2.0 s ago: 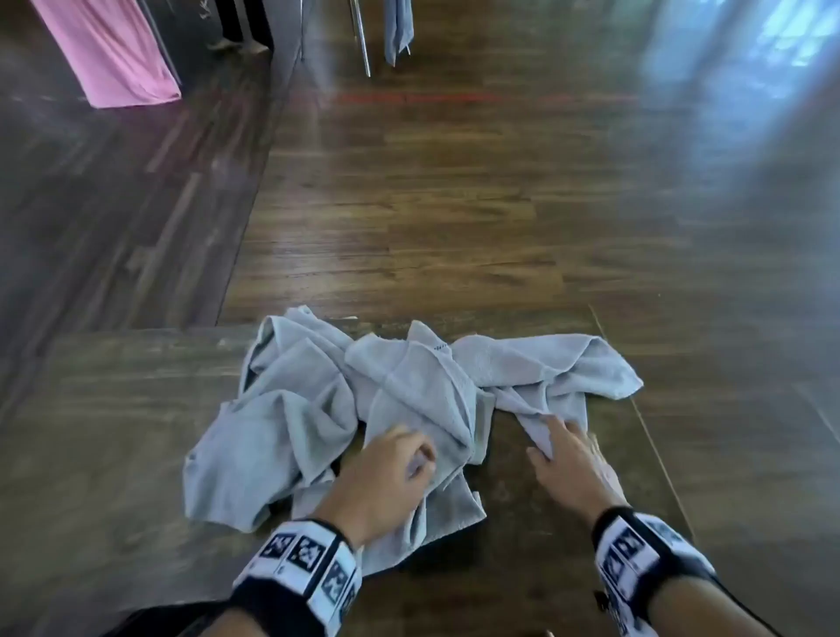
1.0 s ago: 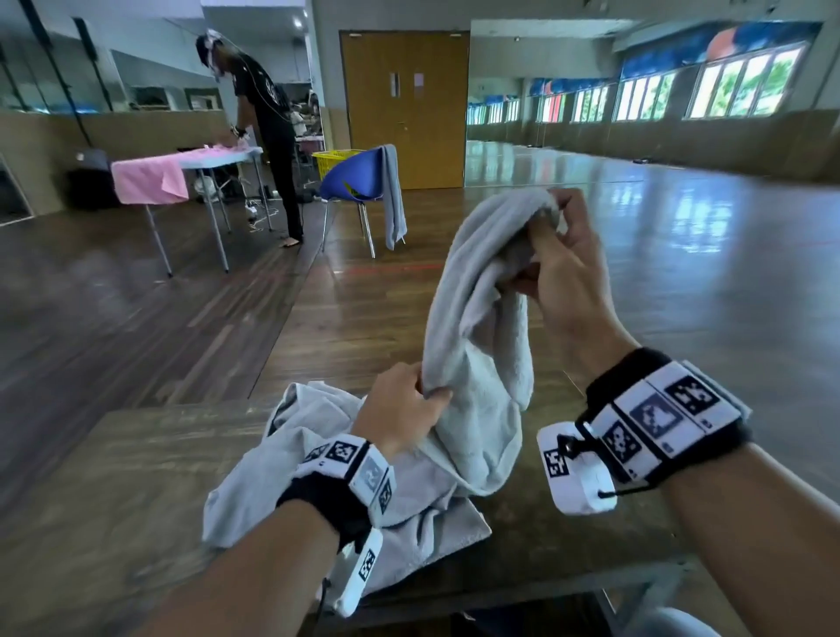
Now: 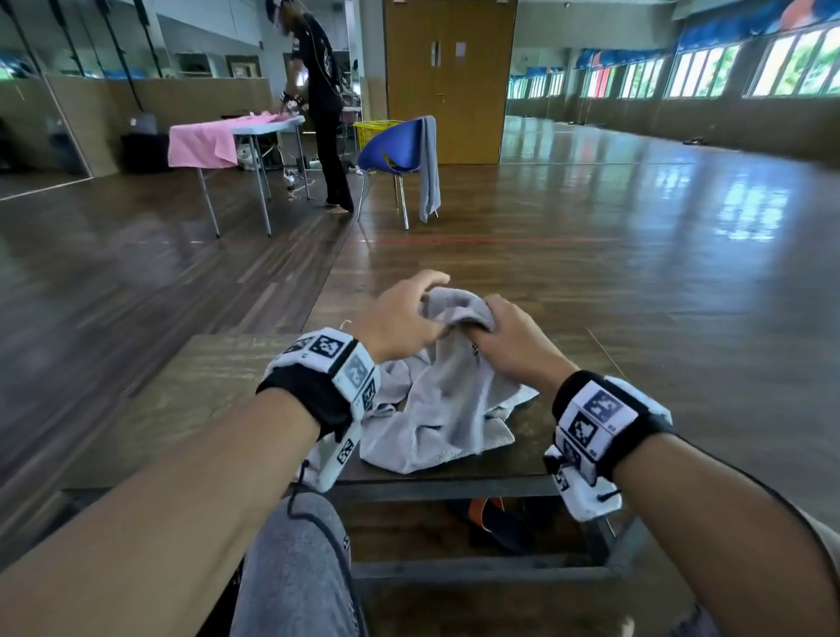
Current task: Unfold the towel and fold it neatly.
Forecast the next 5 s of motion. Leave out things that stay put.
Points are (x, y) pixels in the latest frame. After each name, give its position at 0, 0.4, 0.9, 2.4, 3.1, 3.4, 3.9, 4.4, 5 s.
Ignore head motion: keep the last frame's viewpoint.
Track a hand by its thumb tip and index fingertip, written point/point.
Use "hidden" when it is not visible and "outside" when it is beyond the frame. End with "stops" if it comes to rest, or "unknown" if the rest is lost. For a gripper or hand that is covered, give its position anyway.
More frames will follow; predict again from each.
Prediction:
grey towel with checkered stripe: (459, 368) (480, 369) (492, 343) (492, 394) (500, 379) (504, 256) (485, 277) (479, 316) (486, 361)
left hand: (453, 324)/(449, 281) (416, 295)/(439, 296) (397, 274)/(413, 272) (496, 338)/(493, 347) (505, 337)/(499, 342) (493, 238)/(473, 252) (429, 258)/(437, 256) (432, 309)/(426, 317) (424, 393)/(418, 396)
right hand: (467, 326)/(471, 326) (496, 336)/(500, 340) (569, 282)/(557, 283) (500, 393)/(490, 386) (519, 357)/(508, 356) (528, 240)/(511, 233) (556, 260)/(537, 256) (547, 311)/(536, 315) (565, 407)/(572, 410)

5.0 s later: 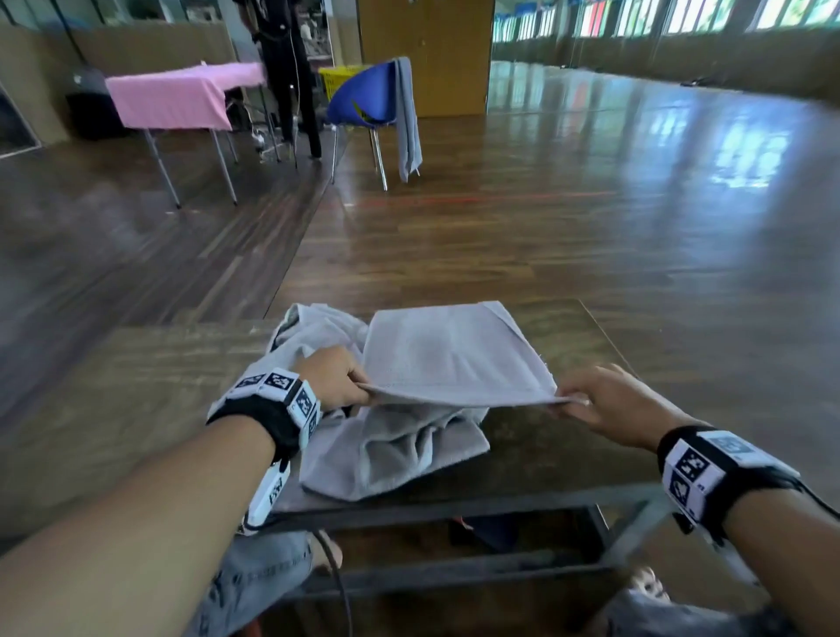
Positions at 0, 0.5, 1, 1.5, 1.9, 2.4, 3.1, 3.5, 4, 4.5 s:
grey towel with checkered stripe: (453, 355) (454, 437) (465, 422) (472, 418) (471, 418) (468, 413) (455, 418) (453, 432) (461, 406) (467, 388)
left hand: (375, 400)/(364, 407) (383, 555)/(357, 545) (463, 358)/(448, 341) (468, 370)/(449, 334) (470, 371)/(451, 336) (423, 344)/(421, 342) (372, 505)/(350, 501) (357, 487)/(340, 487) (348, 411)/(368, 403) (375, 360)/(362, 379)
right hand: (552, 410)/(560, 414) (573, 587)/(591, 587) (500, 361)/(493, 350) (501, 327)/(508, 314) (507, 335)/(512, 319) (519, 370)/(527, 366) (522, 527)/(543, 512) (536, 502)/(544, 504) (560, 442)/(565, 435) (577, 413)/(568, 393)

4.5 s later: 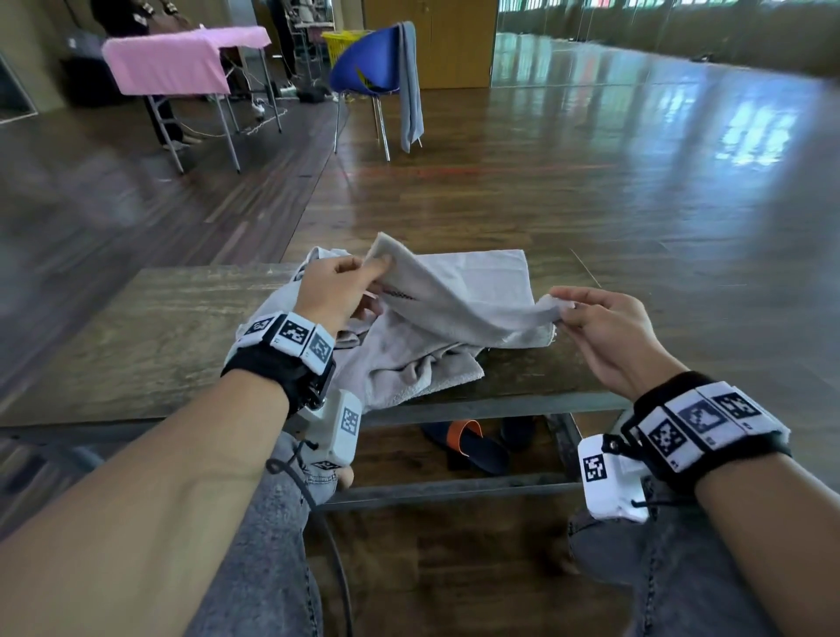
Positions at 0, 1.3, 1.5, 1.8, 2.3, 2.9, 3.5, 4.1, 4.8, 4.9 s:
grey towel with checkered stripe: (466, 299) (466, 344) (469, 331) (463, 332) (462, 332) (464, 319) (486, 327) (496, 324) stops
left hand: (390, 263)/(378, 283) (387, 289)/(375, 299) (392, 235)/(387, 244) (391, 241)/(389, 245) (400, 261)/(394, 258) (420, 297)/(410, 292) (510, 262)/(498, 269) (515, 253)/(505, 260) (524, 248)/(519, 257) (525, 249)/(520, 257)
right hand: (559, 314)/(552, 297) (552, 307)/(560, 322) (537, 266)/(544, 274) (515, 259)/(519, 263) (513, 262)/(512, 264) (494, 291)/(499, 291) (506, 278)/(505, 270) (517, 266)/(526, 257) (524, 262)/(526, 255) (526, 260)/(526, 254)

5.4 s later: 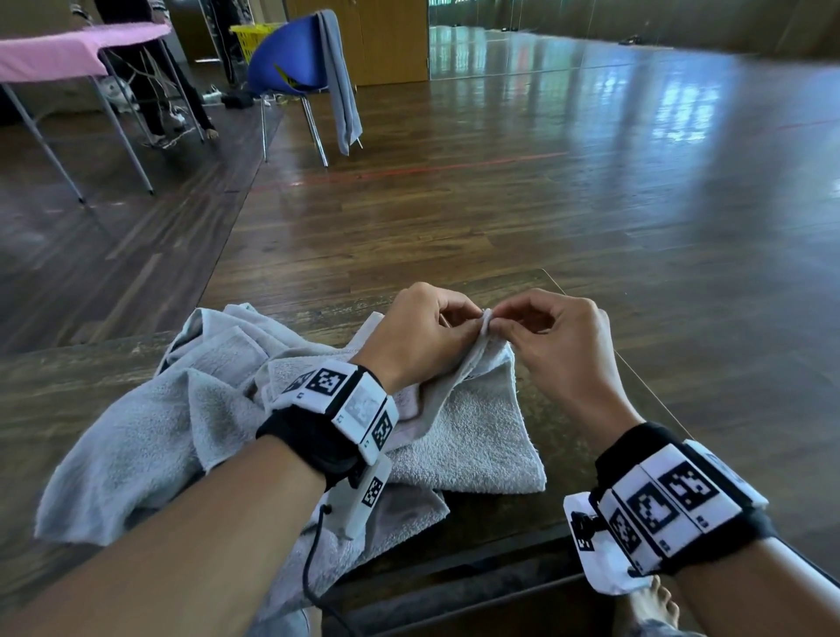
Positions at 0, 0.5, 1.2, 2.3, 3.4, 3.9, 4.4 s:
grey towel with checkered stripe: (466, 418) (466, 419) (468, 421) (449, 409) (461, 409) (446, 404) (434, 226)
left hand: (492, 316)/(488, 325) (491, 312)/(487, 321) (495, 318)/(485, 330) (443, 354)/(437, 360) (284, 330)/(289, 316) (261, 301)/(266, 287) (181, 18)/(193, 13)
right hand: (493, 323)/(492, 315) (496, 321)/(488, 313) (492, 324)/(485, 316) (520, 303)/(517, 304) (656, 262)/(660, 260) (648, 256)/(650, 252) (679, 30)/(687, 5)

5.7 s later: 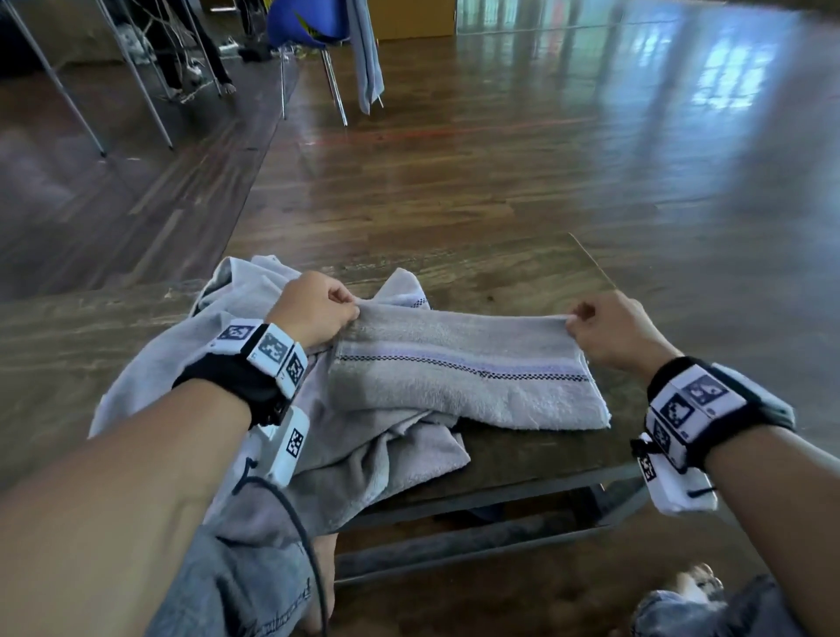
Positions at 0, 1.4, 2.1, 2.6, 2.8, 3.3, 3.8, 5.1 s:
grey towel with checkered stripe: (466, 368) (552, 343) (552, 343) (550, 342) (553, 340) (569, 382) (562, 379) (557, 382)
left hand: (355, 309)/(356, 316) (443, 335)/(416, 338) (427, 332)/(403, 342) (478, 373)/(490, 352) (480, 359)/(487, 350) (530, 401)/(491, 389) (540, 382)/(535, 338) (515, 398)/(484, 323)
right hand: (575, 323)/(576, 335) (684, 380)/(687, 362) (686, 377)/(691, 358) (584, 388)/(578, 360) (590, 383)/(582, 364) (595, 392)/(631, 420) (550, 393)/(541, 342) (607, 393)/(663, 347)

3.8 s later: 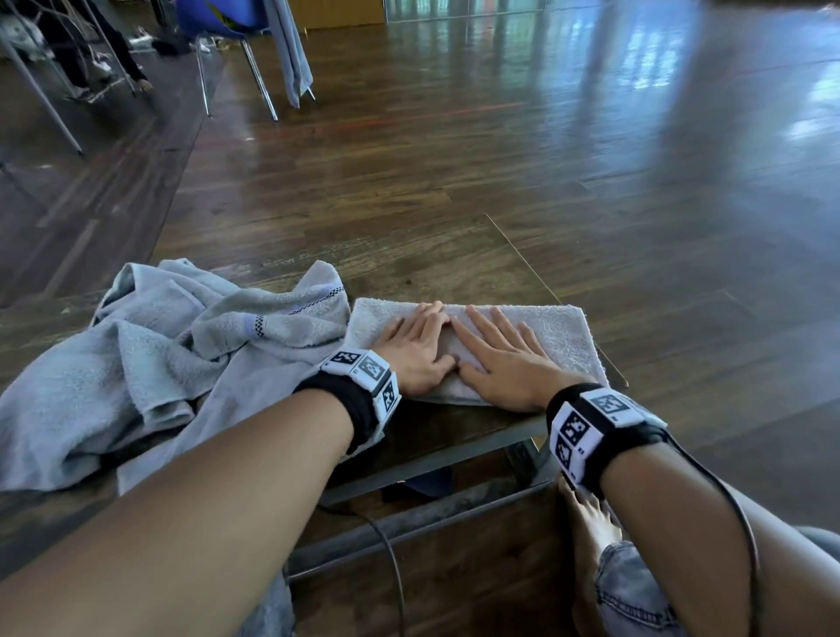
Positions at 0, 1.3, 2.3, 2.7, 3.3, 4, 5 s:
grey towel with checkered stripe: (472, 349) (466, 352) (468, 344) (504, 348) (523, 342) (521, 339) (507, 341)
left hand: (451, 355)/(447, 314) (424, 371)/(398, 305) (373, 316)/(348, 316) (535, 288)/(521, 274) (537, 403)/(548, 331) (574, 365)/(582, 345) (542, 379)/(531, 323)
right hand: (461, 364)/(452, 317) (503, 357)/(561, 310) (417, 367)/(428, 323) (529, 270)/(482, 297) (563, 337)/(587, 316) (579, 329)/(585, 365) (532, 330)/(538, 297)

